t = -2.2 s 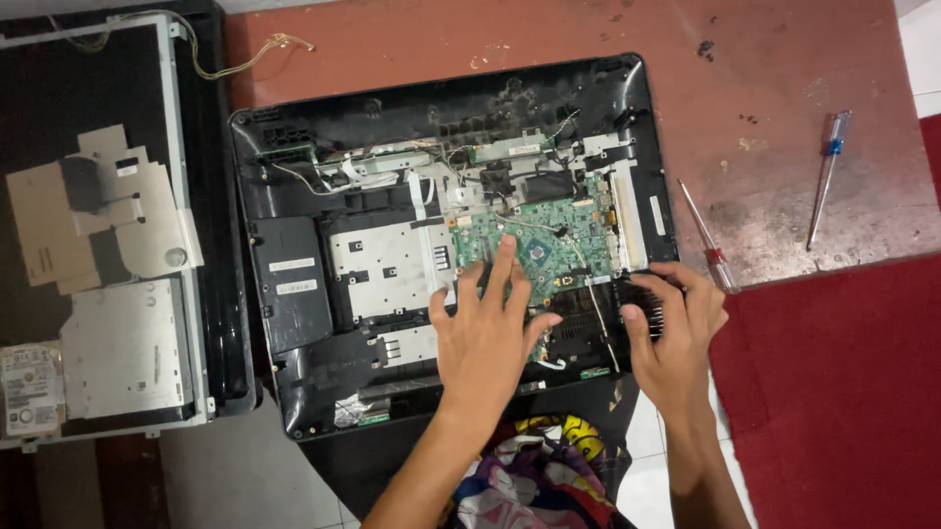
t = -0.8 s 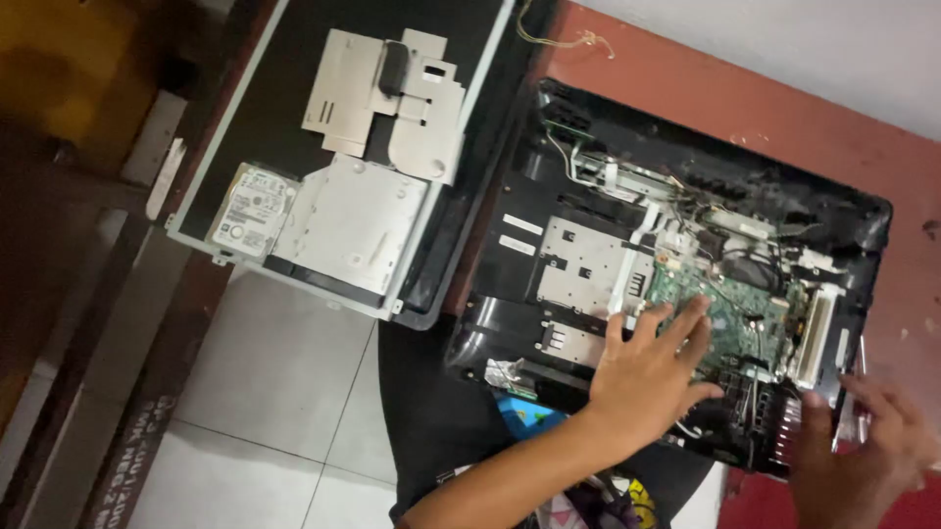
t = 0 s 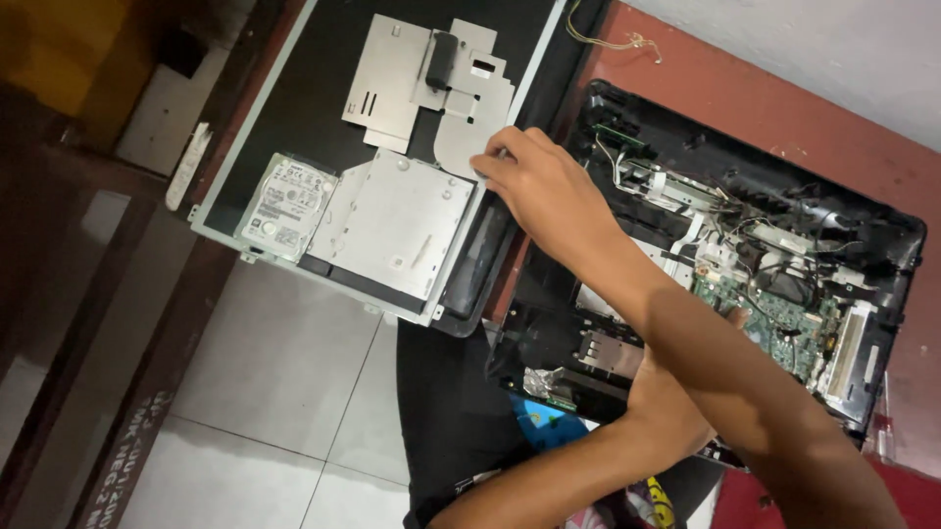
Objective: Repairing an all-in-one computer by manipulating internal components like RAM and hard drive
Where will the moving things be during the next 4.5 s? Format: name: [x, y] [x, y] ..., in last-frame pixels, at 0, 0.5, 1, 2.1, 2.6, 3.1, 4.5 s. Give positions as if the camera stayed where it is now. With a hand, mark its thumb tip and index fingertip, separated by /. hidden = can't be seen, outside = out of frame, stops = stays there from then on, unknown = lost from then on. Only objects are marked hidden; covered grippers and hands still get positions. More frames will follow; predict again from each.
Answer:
tiny silver screw: [487, 154] [577, 193] [821, 386] [776, 371] [773, 369] [770, 370] [782, 367]
left hand: [717, 368]/[713, 322] [724, 380]/[714, 350] [764, 405]/[754, 333] [773, 403]/[758, 337] [772, 403]/[759, 335] [769, 406]/[760, 338] [775, 400]/[756, 332]
right hand: [490, 182]/[484, 173] [590, 196]/[595, 195] [822, 379]/[823, 360] [787, 370]/[785, 363] [773, 371]/[845, 347] [773, 375]/[819, 352] [770, 408]/[780, 368]

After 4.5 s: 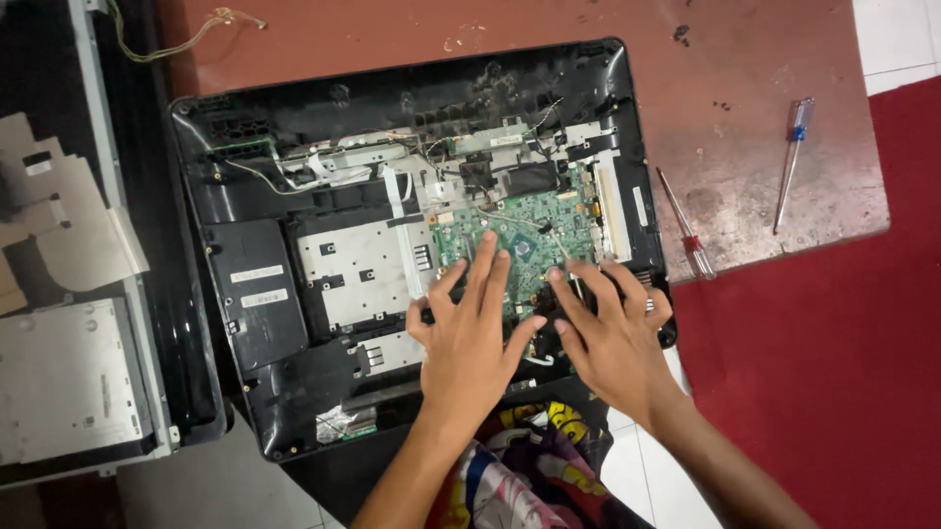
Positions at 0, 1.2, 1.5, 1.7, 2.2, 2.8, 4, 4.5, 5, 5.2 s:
left hand: [545, 319]/[502, 261] [543, 319]/[502, 260] [543, 318]/[501, 261] [544, 316]/[503, 260] [546, 321]/[504, 261] [536, 339]/[501, 268] unknown
right hand: [561, 319]/[550, 277] [557, 286]/[551, 268] [552, 283]/[552, 269] [550, 283]/[553, 268] [552, 288]/[552, 271] [567, 278]/[566, 262] [14, 466]/outside outside outside outside

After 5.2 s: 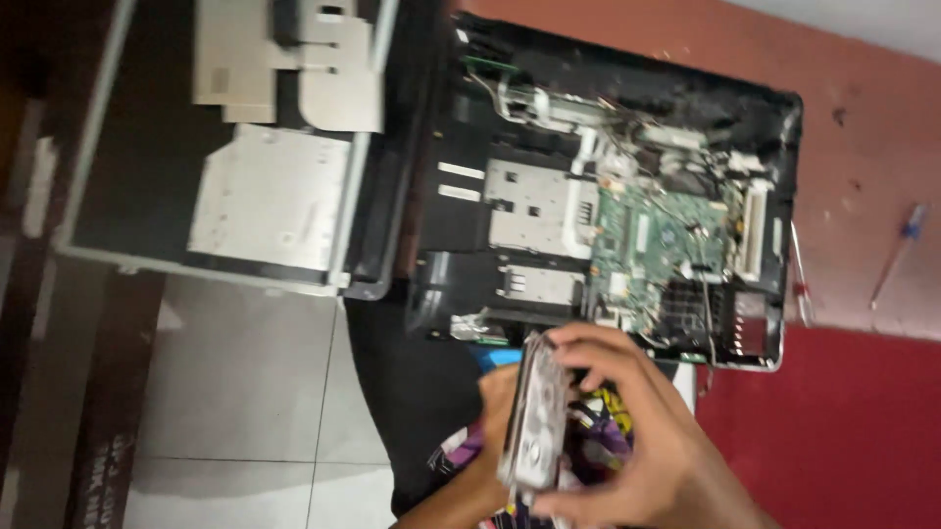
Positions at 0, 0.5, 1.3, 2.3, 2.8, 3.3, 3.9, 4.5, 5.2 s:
silver 2.5-inch hard drive: [535, 416] [557, 377] [535, 291] [560, 290] [551, 289] [556, 291] [556, 289] [557, 286] [553, 280]
left hand: [552, 413]/[541, 357] [558, 418]/[527, 362] [516, 292]/[497, 262] [546, 281]/[532, 257] [536, 279]/[522, 253] [539, 280]/[527, 255] [535, 298]/[534, 257] [529, 298]/[514, 264] [523, 305]/[527, 268]
right hand: [527, 500]/[550, 354] [552, 425]/[585, 346] [535, 352]/[526, 344] [551, 353]/[534, 349] [560, 347]/[538, 338] [559, 347]/[533, 337] [570, 343]/[546, 332] [569, 335]/[543, 313] [557, 328]/[538, 307]

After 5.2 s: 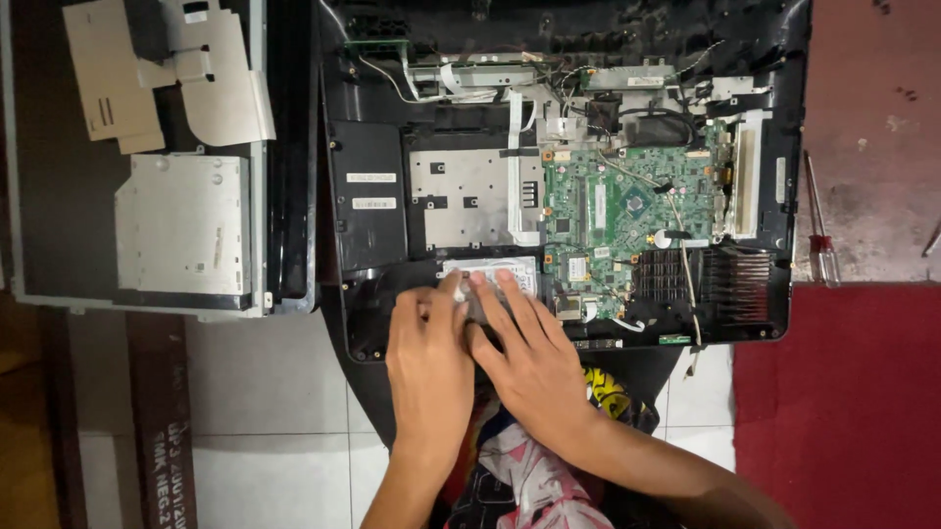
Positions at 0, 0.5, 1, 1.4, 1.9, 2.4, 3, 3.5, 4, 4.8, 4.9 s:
red-collared screwdriver: [819, 223] [819, 223] [819, 223] [819, 223] [819, 223] [819, 223] [819, 223] [828, 222] outside outside outside
left hand: [456, 315]/[454, 275] [464, 305]/[448, 273] [466, 305]/[450, 271] [460, 308]/[446, 285] [427, 323]/[401, 320] [426, 340]/[433, 336] [460, 364]/[455, 354] [579, 390]/[570, 374] [850, 172]/[848, 187] [878, 85]/[889, 83] [879, 85]/[887, 81]
right hand: [485, 342]/[469, 318] [493, 344]/[473, 328] [491, 345]/[475, 328] [492, 347]/[476, 329] [486, 341]/[456, 317] [468, 332]/[437, 293] [600, 340]/[600, 309] [827, 263]/[850, 244] outside outside outside

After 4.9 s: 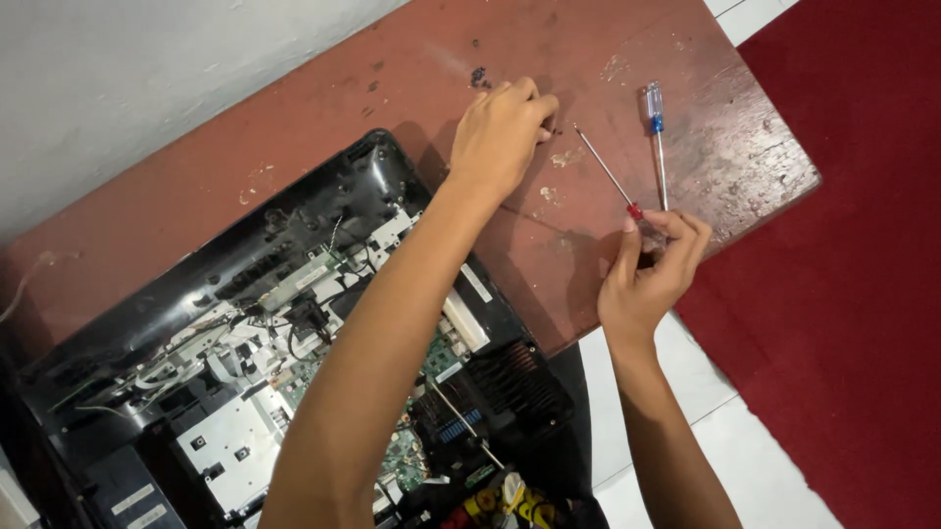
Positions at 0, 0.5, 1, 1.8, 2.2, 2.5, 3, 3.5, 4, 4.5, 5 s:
red-collared screwdriver: [622, 194] [617, 201] [506, 357] outside outside outside outside outside outside outside outside
tiny black screw: [554, 129] hidden hidden outside outside outside outside outside outside outside outside
left hand: [541, 130]/[540, 127] [366, 363]/[361, 353] outside outside outside outside outside outside outside outside outside
right hand: [636, 218]/[646, 218] [632, 229]/[641, 220] [679, 286]/[674, 279] outside outside outside outside outside outside outside outside

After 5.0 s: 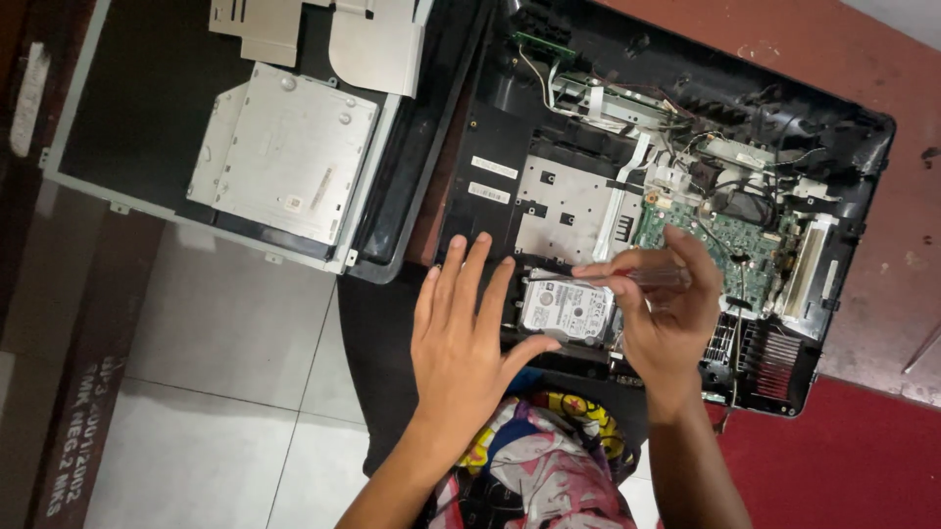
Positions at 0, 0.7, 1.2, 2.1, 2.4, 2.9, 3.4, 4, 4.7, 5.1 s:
red-collared screwdriver: [607, 276] [591, 285] [581, 291] [585, 295] [584, 294] [579, 292] [571, 305] [581, 282] [576, 279] [574, 278]
right hand: [611, 284]/[666, 232] [591, 295]/[643, 243] [565, 303]/[578, 279] [569, 307]/[583, 285] [570, 306]/[587, 282] [563, 304]/[586, 285] [556, 322]/[578, 288] [574, 303]/[592, 255] [561, 288]/[565, 253] [570, 286]/[575, 237]

